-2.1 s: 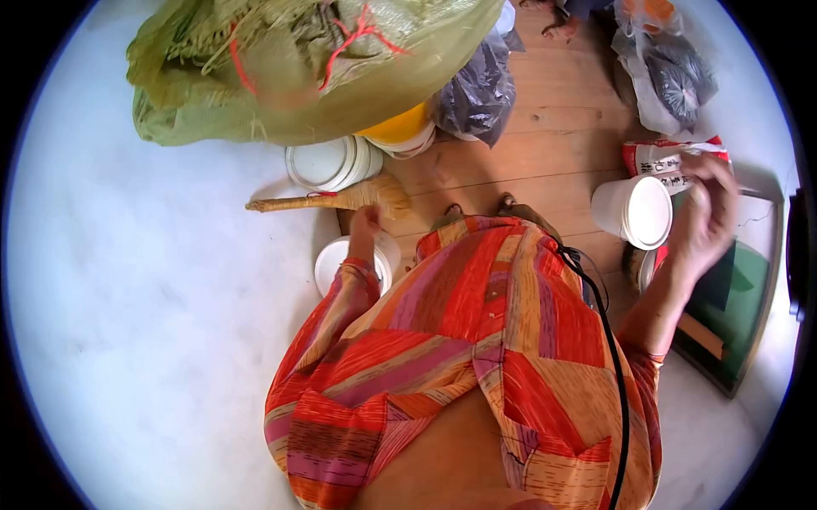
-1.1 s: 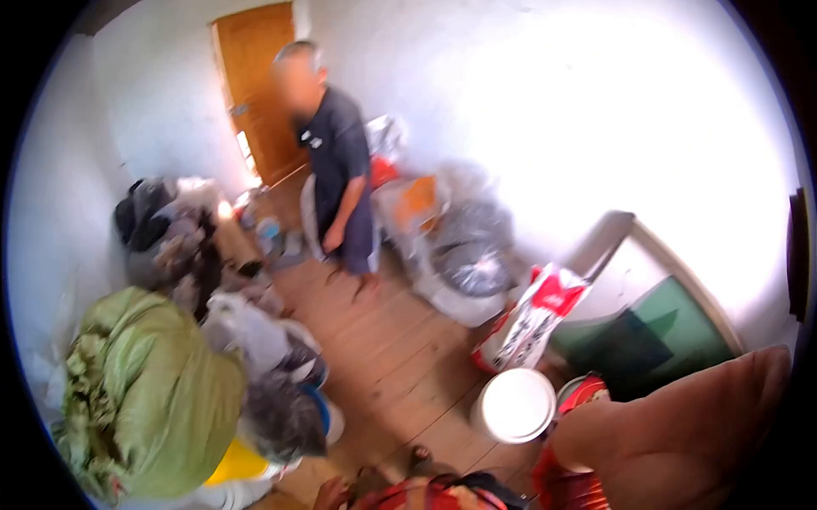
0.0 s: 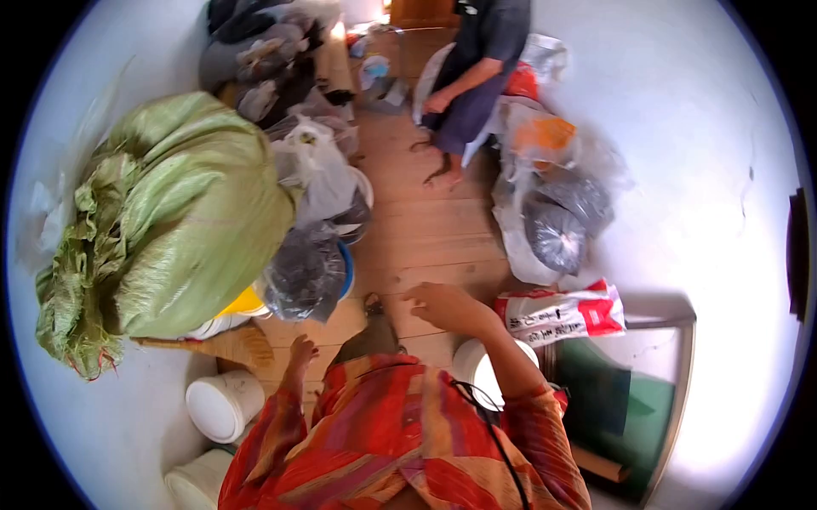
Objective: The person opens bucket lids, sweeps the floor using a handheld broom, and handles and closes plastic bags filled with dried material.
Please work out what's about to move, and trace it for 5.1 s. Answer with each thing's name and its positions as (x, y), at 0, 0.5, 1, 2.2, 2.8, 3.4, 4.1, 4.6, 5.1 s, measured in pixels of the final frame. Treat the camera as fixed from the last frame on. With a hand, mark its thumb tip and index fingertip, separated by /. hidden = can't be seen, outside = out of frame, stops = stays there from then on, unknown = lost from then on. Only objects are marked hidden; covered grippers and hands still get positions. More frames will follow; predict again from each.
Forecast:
translucent plastic bag of dark dried material: (301, 272) (301, 270) (306, 270) (292, 261) (284, 279) (277, 282) (254, 285) (269, 288) (343, 279)
left hand: (312, 342)/(308, 333) (306, 273)/(293, 265) (273, 277)/(262, 275) (316, 282)/(310, 276) (259, 298)/(256, 286) (236, 295)/(233, 283) (185, 321)/(179, 298) (206, 323)/(211, 308) (195, 339)/(201, 330)
right hand: (415, 312)/(406, 299) (440, 271)/(435, 263) (442, 226)/(436, 222) (395, 250)/(392, 247) (306, 229)/(311, 216) (298, 204)/(302, 181) (329, 231)/(325, 226) (360, 243)/(361, 241) (443, 296)/(408, 256)

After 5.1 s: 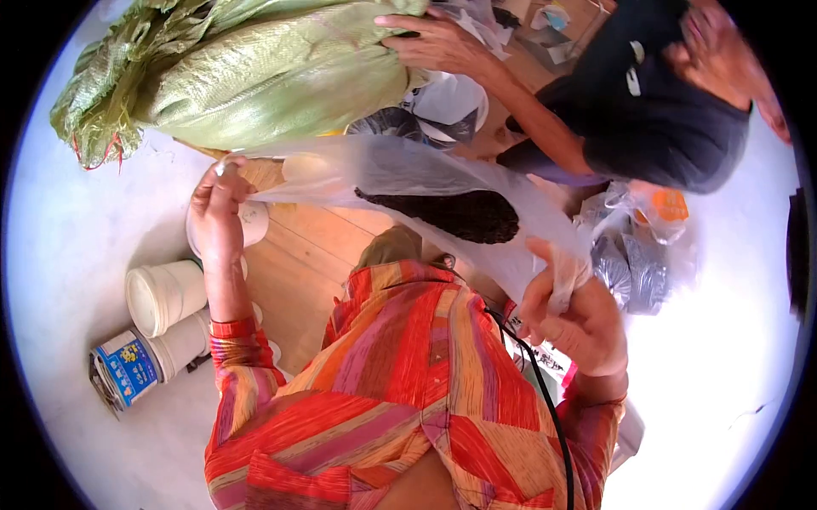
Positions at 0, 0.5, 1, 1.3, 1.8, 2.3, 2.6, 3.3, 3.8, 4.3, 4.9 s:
translucent plastic bag of dark dried material: (440, 208) (478, 347) (512, 393) (518, 329) (474, 304) (479, 298) (470, 303) (438, 307) (429, 301) (425, 293) (423, 293)
left hand: (226, 171)/(239, 163) (243, 232)/(288, 212) (381, 288)/(378, 266) (490, 297)/(491, 287) (464, 292)/(468, 284) (460, 279)/(459, 273) (455, 283)/(460, 273) (426, 273)/(436, 272) (420, 274)/(426, 276) (422, 290)/(429, 291) (418, 302)/(424, 299)
right hand: (544, 323)/(536, 247) (647, 386)/(651, 312) (614, 449)/(618, 379) (605, 456)/(596, 387) (561, 413)/(546, 367) (565, 389)/(546, 328) (541, 378)/(522, 326) (502, 386)/(486, 332) (485, 392)/(472, 331) (483, 380)/(471, 319) (480, 381)/(472, 315)

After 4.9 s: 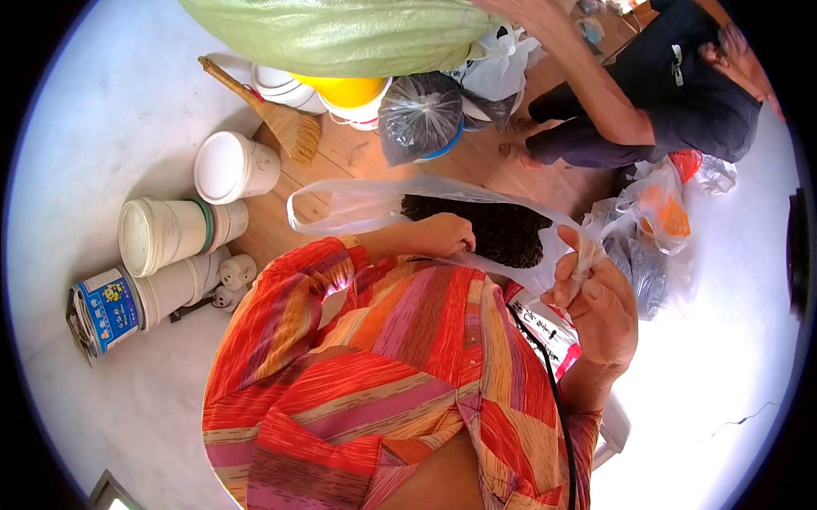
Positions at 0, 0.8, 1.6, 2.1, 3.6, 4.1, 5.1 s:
translucent plastic bag of dark dried material: (492, 229) (485, 231) (480, 223) (483, 222) (507, 225) (562, 246) (524, 299)
left hand: (463, 251)/(467, 250) (462, 246)/(468, 247) (452, 222)/(457, 223) (453, 216)/(460, 218) (321, 284)/(331, 281) (477, 187)/(486, 174) (626, 307)/(683, 279)
right hand: (595, 283)/(568, 235) (579, 282)/(552, 236) (591, 279)/(567, 229) (616, 279)/(587, 225) (692, 305)/(667, 240) (709, 340)/(700, 266) (611, 303)/(610, 293)

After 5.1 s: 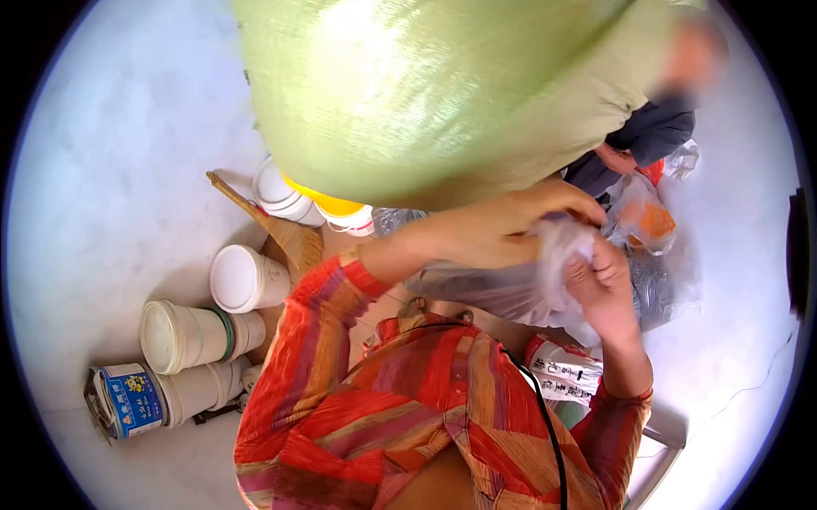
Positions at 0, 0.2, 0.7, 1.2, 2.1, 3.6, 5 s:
translucent plastic bag of dark dried material: (492, 283) (511, 292) (508, 319) (529, 321) (399, 232) (449, 329) (476, 356)
left hand: (561, 256)/(593, 218) (457, 292)/(485, 212) (532, 338)/(543, 317) (538, 324)/(539, 332) (504, 225)/(493, 213) (453, 298)/(472, 333) (467, 302)/(511, 289)
right hand: (559, 266)/(556, 261) (640, 268)/(624, 253) (551, 243)/(535, 228) (633, 241)/(623, 230) (456, 273)/(465, 204) (465, 299)/(464, 289) (495, 341)/(499, 327)

